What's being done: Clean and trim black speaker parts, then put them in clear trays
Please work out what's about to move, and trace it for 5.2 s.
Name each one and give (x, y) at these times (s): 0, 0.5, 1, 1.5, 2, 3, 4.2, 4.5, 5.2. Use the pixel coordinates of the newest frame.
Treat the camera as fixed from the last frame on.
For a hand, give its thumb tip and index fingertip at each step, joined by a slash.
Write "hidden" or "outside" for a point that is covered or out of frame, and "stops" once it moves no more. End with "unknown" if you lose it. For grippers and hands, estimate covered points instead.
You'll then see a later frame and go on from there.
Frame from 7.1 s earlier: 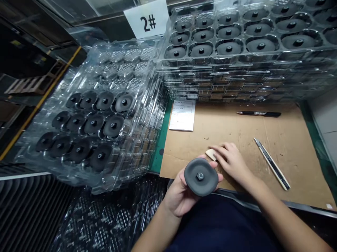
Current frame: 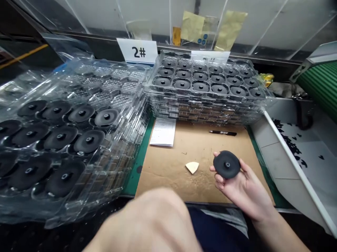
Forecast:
black oval speaker part: (227, 165) (214, 191) (211, 190) (207, 191) (206, 190) (207, 190) (209, 185) (208, 180) (196, 176)
right hand: (236, 160)/(217, 154) (221, 181)/(204, 187) (217, 182)/(201, 188) (213, 181)/(197, 185) (212, 180)/(195, 184) (213, 184)/(200, 188) (216, 178)/(199, 178) (218, 178)/(203, 173) (204, 180)/(195, 172)

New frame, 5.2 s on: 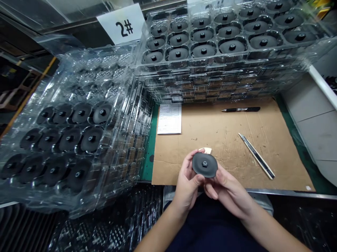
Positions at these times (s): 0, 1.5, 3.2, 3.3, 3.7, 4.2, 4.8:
black oval speaker part: (204, 165) (173, 165) hidden (193, 180) (190, 159) (192, 167) (190, 161)
cream wedge-shaped sponge: (207, 150) (193, 156) hidden hidden (206, 169) (190, 152) (203, 163)
left hand: (205, 176)/(198, 152) (167, 172)/(171, 152) unknown
right hand: (214, 170)/(203, 160) (197, 162)/(192, 155) (201, 173)/(185, 167) (199, 166)/(184, 162) (212, 165)/(205, 163) (192, 162)/(181, 159) (206, 172)/(195, 166)

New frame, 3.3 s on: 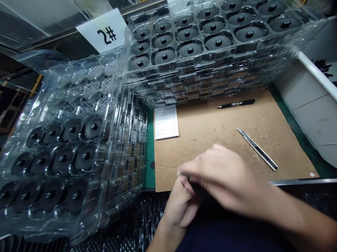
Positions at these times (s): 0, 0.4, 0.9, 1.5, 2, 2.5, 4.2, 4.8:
black oval speaker part: (196, 186) (191, 163) (194, 171) (191, 167) (189, 166) (183, 162) (192, 171) (205, 181)
cream wedge-shaped sponge: hidden (210, 172) (188, 160) (203, 171) (198, 183) (208, 152) (194, 181) (226, 152)
left hand: (195, 177)/(201, 160) (179, 165)/(186, 150) (190, 171)/(188, 154) (185, 179)/(184, 153) (186, 174)/(183, 153) (175, 166)/(176, 152) (193, 182)/(200, 169) (198, 191)/(205, 162)
right hand: (200, 172)/(184, 170) (215, 165)/(207, 164) (192, 167)/(181, 166) (209, 176)/(196, 171) (209, 181)/(196, 173) (209, 153)/(202, 150) (204, 178)/(189, 181) (226, 158)/(216, 149)

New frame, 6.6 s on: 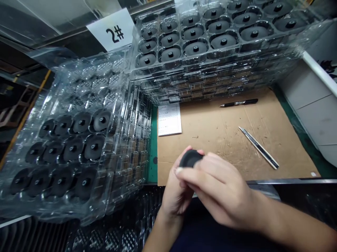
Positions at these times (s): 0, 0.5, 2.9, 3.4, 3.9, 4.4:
black oval speaker part: (190, 160) (196, 180) (197, 165) (210, 178) (211, 174) (210, 163)
left hand: (194, 172)/(192, 149) (183, 187)/(196, 159) (210, 181)/(174, 146) (223, 193)/(194, 143) (226, 194)/(194, 142) (221, 177)/(207, 149)
right hand: (199, 185)/(183, 173) (217, 150)/(207, 146) outside (222, 178)/(214, 171) (223, 178)/(224, 172) (227, 169)/(217, 163)

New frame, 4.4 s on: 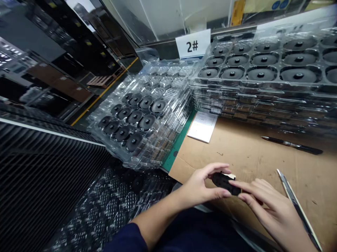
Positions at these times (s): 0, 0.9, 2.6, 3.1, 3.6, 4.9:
black oval speaker part: (225, 183) (170, 91) stops
left hand: (234, 199)/(229, 168) (166, 90)/(164, 90) unknown
right hand: (241, 198)/(234, 187) (236, 171)/(231, 169) (235, 168)/(231, 169) stops

